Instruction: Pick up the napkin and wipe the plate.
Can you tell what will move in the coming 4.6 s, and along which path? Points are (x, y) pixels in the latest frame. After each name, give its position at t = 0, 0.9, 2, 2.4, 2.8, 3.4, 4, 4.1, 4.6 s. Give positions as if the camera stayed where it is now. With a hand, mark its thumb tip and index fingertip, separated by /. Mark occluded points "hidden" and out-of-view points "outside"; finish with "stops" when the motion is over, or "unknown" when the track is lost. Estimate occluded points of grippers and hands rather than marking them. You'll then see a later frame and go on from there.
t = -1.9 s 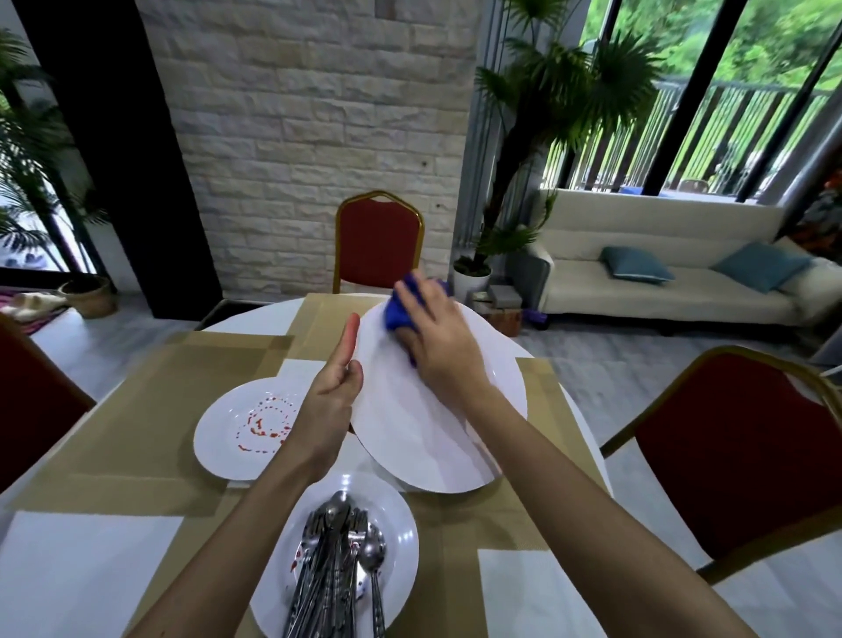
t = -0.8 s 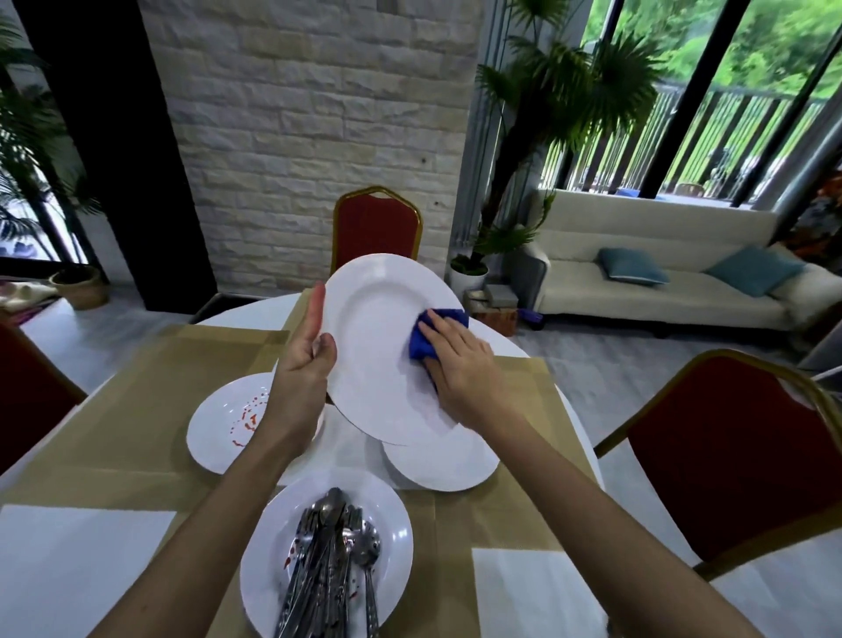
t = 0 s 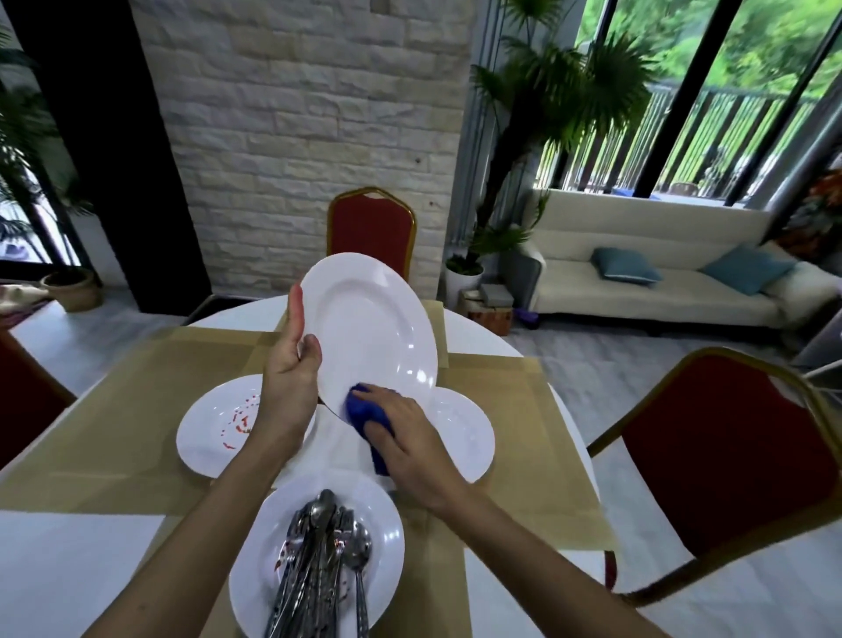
blue cloth napkin: (367, 414) (459, 306) (429, 314) (395, 321) (377, 402) (363, 357) (414, 354) (411, 320) (407, 300)
white plate: (366, 339) (393, 365) (391, 357) (415, 366) (344, 322) (394, 346) (364, 348) (392, 363) (402, 350)
left hand: (314, 329)/(297, 277) (318, 293)/(311, 283) (323, 319)/(339, 297) (339, 320)/(359, 305) (279, 302)/(285, 284) (308, 308)/(341, 301) (293, 303)/(316, 293) (327, 313)/(354, 308) (329, 298)/(353, 294)
right hand: (371, 420)/(354, 398) (434, 315)/(439, 286) (427, 347)/(418, 302) (401, 355)/(384, 305) (378, 430)/(363, 384) (375, 389)/(350, 347) (426, 382)/(402, 348) (409, 352)/(398, 312) (399, 329)/(394, 286)

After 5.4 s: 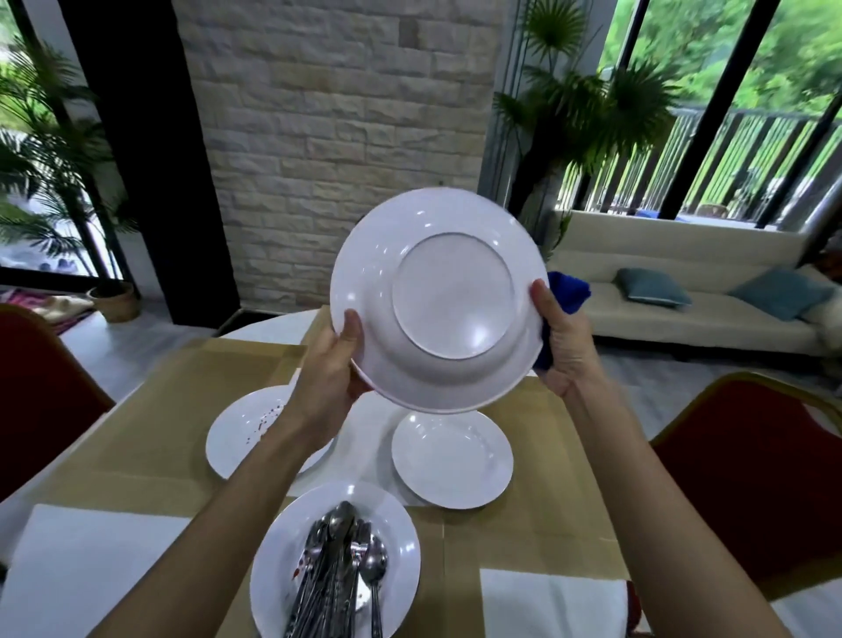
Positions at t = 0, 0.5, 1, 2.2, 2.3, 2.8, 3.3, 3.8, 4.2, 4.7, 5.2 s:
blue cloth napkin: (564, 297) (449, 364) (397, 357) (496, 356) (495, 337) (394, 384) (444, 354) (424, 352) (318, 409) (325, 397) (284, 383)
white plate: (441, 299) (396, 317) (401, 349) (398, 348) (399, 350) (382, 345) (390, 362) (380, 370) (378, 370) (378, 370) hidden
white plate: (259, 430) (259, 430) (259, 430) (259, 430) (259, 430) (259, 430) (259, 430) (259, 430) (275, 438) (254, 405) (317, 386)
left hand: (359, 304)/(374, 299) (336, 305)/(349, 289) (319, 311)/(348, 305) (347, 348)/(338, 332) (344, 350)/(353, 338) (327, 343)/(341, 343) (361, 369)/(347, 372) (338, 377)/(325, 372) (232, 452)/(197, 444) (212, 417)/(183, 408) (237, 380)/(242, 356)
right hand: (529, 280)/(521, 282) (428, 377)/(451, 338) (405, 393)/(386, 355) (456, 346)/(463, 353) (458, 343)/(475, 343) (403, 404)/(384, 380) (432, 368)/(442, 360) (428, 363)/(425, 347) (324, 412)/(326, 414) (321, 396)/(328, 398) (269, 413)/(270, 367)

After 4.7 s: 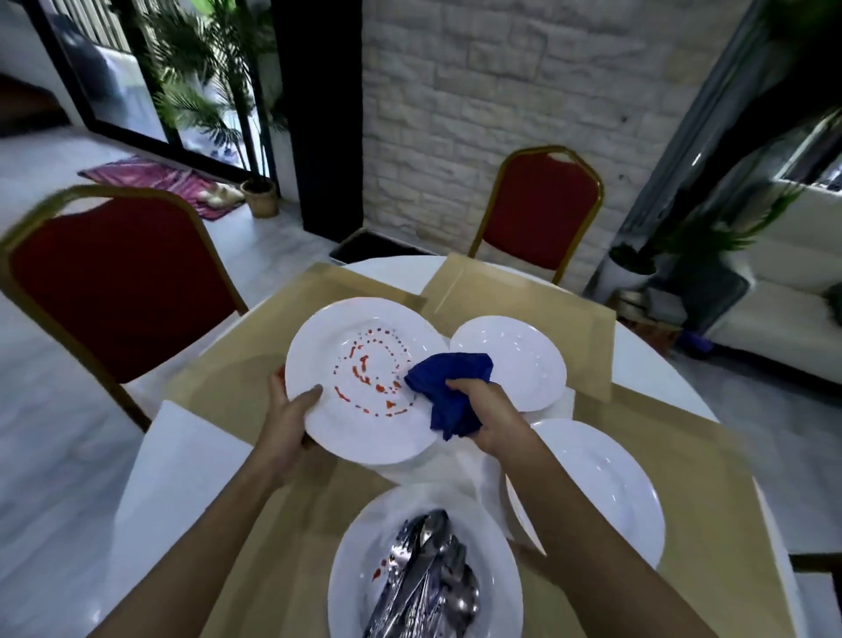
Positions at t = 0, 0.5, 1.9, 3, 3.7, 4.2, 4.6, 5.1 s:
blue cloth napkin: (447, 385) (420, 394) (480, 432) (554, 462) (692, 383) (696, 413) (747, 338) (523, 450)
white plate: (370, 379) (470, 427) (551, 449) (553, 450) (579, 447) (602, 444) (621, 474) (604, 460)
left hand: (324, 379)/(297, 358) (364, 378)/(374, 343) (431, 341)/(449, 302) (434, 327)/(463, 275) (481, 360)/(497, 297) (574, 348)/(563, 292) (547, 348)/(570, 353) (459, 326)/(532, 361)
right hand: (444, 385)/(450, 387) (395, 435)/(405, 363) (471, 490)/(465, 408) (556, 519)/(541, 434) (676, 380)/(698, 359) (656, 387)/(675, 361) (705, 353)/(736, 298) (487, 497)/(502, 396)

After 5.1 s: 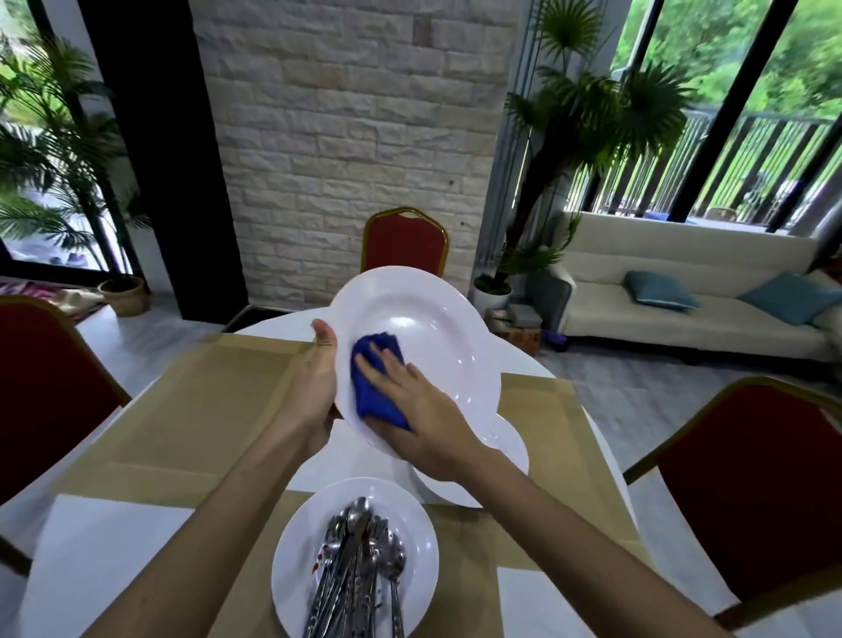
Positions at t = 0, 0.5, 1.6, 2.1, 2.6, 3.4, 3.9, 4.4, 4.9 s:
blue cloth napkin: (376, 378) (404, 396) (452, 332) (473, 314) (480, 340) (460, 359) (492, 283) (467, 345) (432, 359)
white plate: (413, 360) (407, 338) (389, 336) (408, 351) (406, 309) (388, 297) (390, 329) (399, 332) (370, 338)
left hand: (318, 310)/(371, 326) (320, 287)/(356, 310) (314, 270)/(356, 296) (335, 287)/(376, 302) (336, 274)/(356, 272) (310, 280)/(337, 281) (331, 271)/(363, 303) (333, 287)/(358, 277) (293, 282)/(334, 288)
right hand: (361, 412)/(357, 350) (412, 435)/(386, 379) (445, 368)/(440, 316) (456, 317)/(473, 280) (456, 332)/(472, 306) (444, 340)/(454, 344) (466, 293)/(475, 270) (457, 359)/(482, 330) (431, 390)/(420, 338)

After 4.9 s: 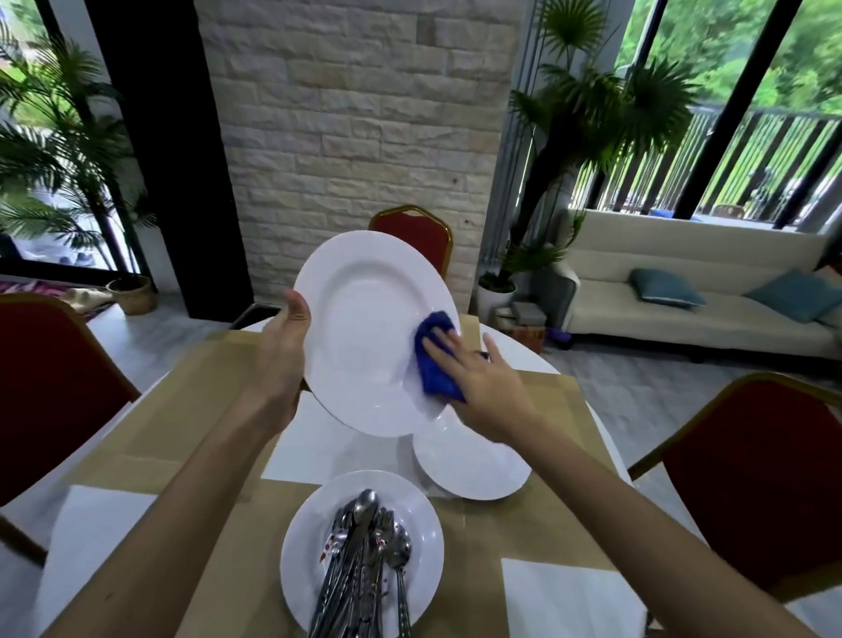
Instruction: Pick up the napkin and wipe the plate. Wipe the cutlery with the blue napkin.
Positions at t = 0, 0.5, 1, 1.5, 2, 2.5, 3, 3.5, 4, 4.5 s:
blue cloth napkin: (437, 355) (428, 336) (426, 343) (473, 255) (388, 292) (415, 371) (417, 361) (436, 362) (378, 417) (348, 438)
white plate: (376, 333) (392, 342) (352, 290) (410, 318) (409, 353) (390, 324) (365, 302) (362, 358) (296, 405) (281, 433)
left hand: (301, 278)/(340, 284) (318, 299)/(353, 304) (254, 240)/(320, 256) (340, 292)/(366, 285) (350, 308)/(375, 297) (349, 300)/(365, 277) (292, 285)/(308, 261) (376, 390)/(404, 361) (262, 435)/(252, 423) (255, 470)/(237, 471)
right hand: (435, 386)/(424, 334) (418, 368)/(419, 313) (416, 352)/(403, 322) (451, 255)/(467, 230) (386, 323)/(372, 281) (396, 399)/(406, 343) (405, 394)/(398, 345) (420, 331)/(419, 345) (353, 414)/(374, 412) (337, 439)/(348, 431)

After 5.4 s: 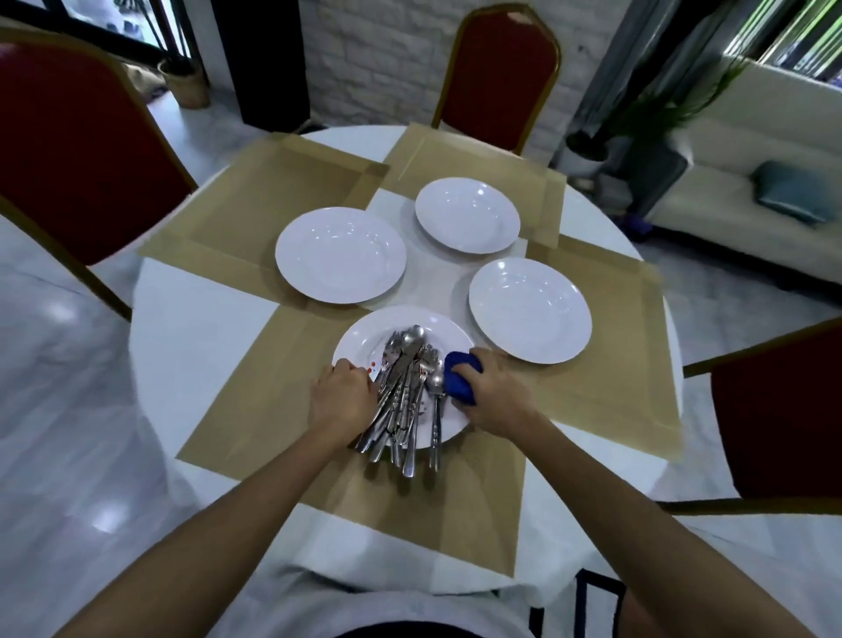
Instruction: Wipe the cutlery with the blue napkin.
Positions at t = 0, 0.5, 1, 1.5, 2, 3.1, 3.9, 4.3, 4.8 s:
blue cloth napkin: (459, 375) (466, 311) (437, 308) (454, 276) (483, 258) (447, 285) (482, 230) (458, 256) (473, 267)
metal fork: (385, 368) (411, 332) (428, 331) (421, 316) (442, 319) (431, 318) (454, 285) (441, 289) (447, 301)
left hand: (371, 377)/(363, 377) (389, 344)/(389, 356) (415, 325)/(428, 350) (403, 320)/(420, 355) (418, 326)/(425, 361) (427, 326)/(430, 349) (448, 317)/(429, 307) (423, 287)/(439, 307) (422, 304)/(437, 328)
right hand: (454, 407)/(458, 372) (460, 329)/(469, 288) (440, 327)/(434, 293) (444, 285)/(443, 265) (468, 265)/(474, 253) (437, 287)/(433, 281) (478, 247)/(475, 237) (446, 273)/(446, 253) (458, 275)/(461, 261)

